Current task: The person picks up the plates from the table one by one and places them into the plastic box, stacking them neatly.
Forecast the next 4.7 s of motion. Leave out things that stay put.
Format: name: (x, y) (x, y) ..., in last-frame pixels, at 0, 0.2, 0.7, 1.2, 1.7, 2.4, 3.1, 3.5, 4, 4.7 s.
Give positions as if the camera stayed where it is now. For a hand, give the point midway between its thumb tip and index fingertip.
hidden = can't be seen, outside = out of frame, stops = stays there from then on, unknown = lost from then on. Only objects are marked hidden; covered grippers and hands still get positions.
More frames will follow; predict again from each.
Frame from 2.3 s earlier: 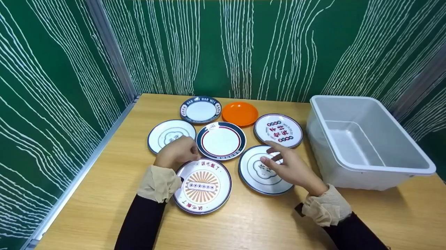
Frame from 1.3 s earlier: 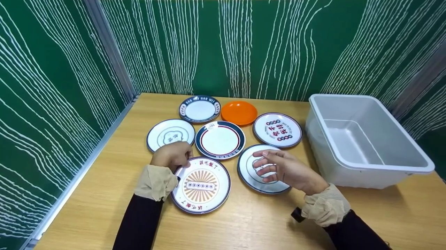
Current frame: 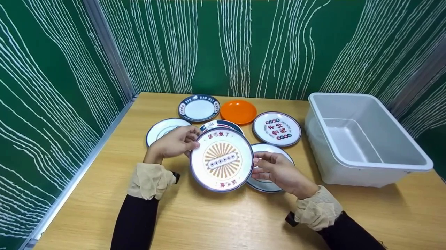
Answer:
white plate with orange sunburst pattern: (222, 160) (227, 157) (234, 154) (255, 134) (297, 104) (355, 92) (355, 111) (357, 117) (352, 131) (349, 138)
left hand: (211, 140) (214, 138) (220, 137) (218, 129) (206, 133) (198, 138) (194, 145) stops
right hand: (261, 158) (262, 157) (267, 154) (291, 138) (336, 112) (389, 97) (385, 115) (388, 121) (381, 129) (375, 136)

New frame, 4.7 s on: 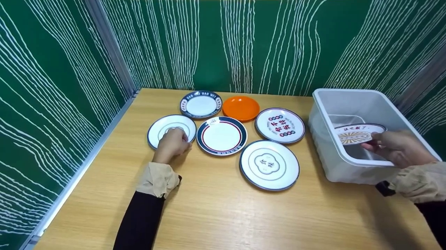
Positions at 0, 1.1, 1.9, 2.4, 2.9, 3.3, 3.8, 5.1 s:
white plate with flower outline and thin blue rim: (171, 133) (171, 133) (171, 133) (171, 133) (171, 131) (172, 120) (190, 115) (239, 117)
left hand: (198, 144) (191, 137) (161, 136) (159, 136) (158, 129) (159, 120) (176, 114) (220, 115)
right hand: (381, 133) (376, 124) (373, 124) (379, 124) (371, 112) (349, 99) (308, 105) (270, 124)

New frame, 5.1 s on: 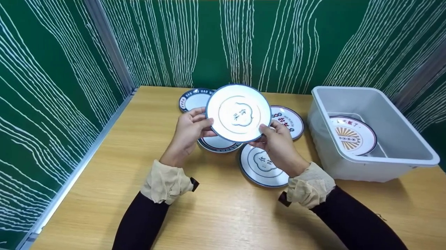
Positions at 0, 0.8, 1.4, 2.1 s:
white plate with flower outline and thin blue rim: (239, 114) (265, 104) (313, 95) (361, 103)
left hand: (219, 112) (218, 114) (208, 127) (210, 136)
right hand: (270, 121) (296, 112) (347, 103) (394, 106)

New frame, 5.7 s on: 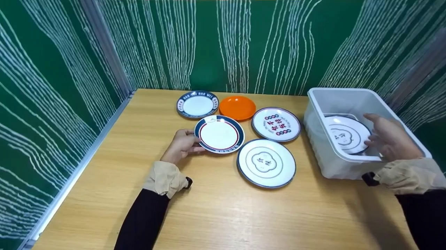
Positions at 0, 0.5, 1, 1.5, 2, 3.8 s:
plate with teal rim and red ring: (220, 134) (217, 126) (229, 120) (245, 124) (255, 123) (359, 108)
left hand: (208, 135) (209, 126) (218, 121) (231, 126) (241, 129) (250, 160)
right hand: (379, 114) (352, 99) (312, 103) (285, 123) (294, 124) (394, 112)

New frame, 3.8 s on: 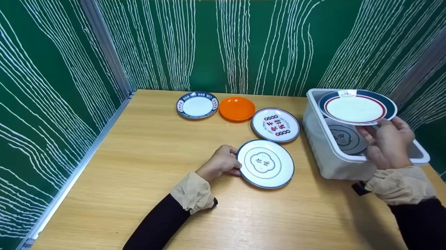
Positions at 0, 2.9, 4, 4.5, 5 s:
plate with teal rim and red ring: (358, 108) hidden (349, 140) stops
white plate with flower outline and thin blue rim: (265, 164) (264, 161) (267, 139) (272, 130) (276, 129)
left hand: (249, 160) (251, 154) (249, 136) (251, 132) (254, 129)

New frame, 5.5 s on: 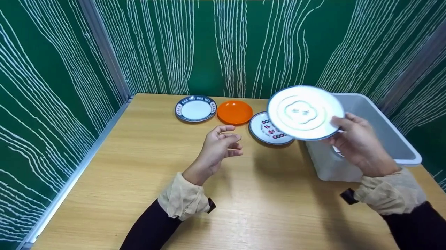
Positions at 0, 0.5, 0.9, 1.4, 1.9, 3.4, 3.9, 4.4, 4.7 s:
white plate with flower outline and thin blue rim: (305, 113) (348, 106) (352, 115) (348, 125) hidden (340, 135) stops
plate with blue lettered rim: (196, 109) (196, 109) (196, 109) (196, 109) (196, 109) (198, 116) (200, 114) (210, 114) (218, 111)
left hand: (246, 130) (235, 129) (219, 127) (196, 120) (195, 118) (190, 122) (190, 120) (200, 121) (206, 118)
right hand: (339, 111) (381, 106) (385, 115) (376, 120) unknown

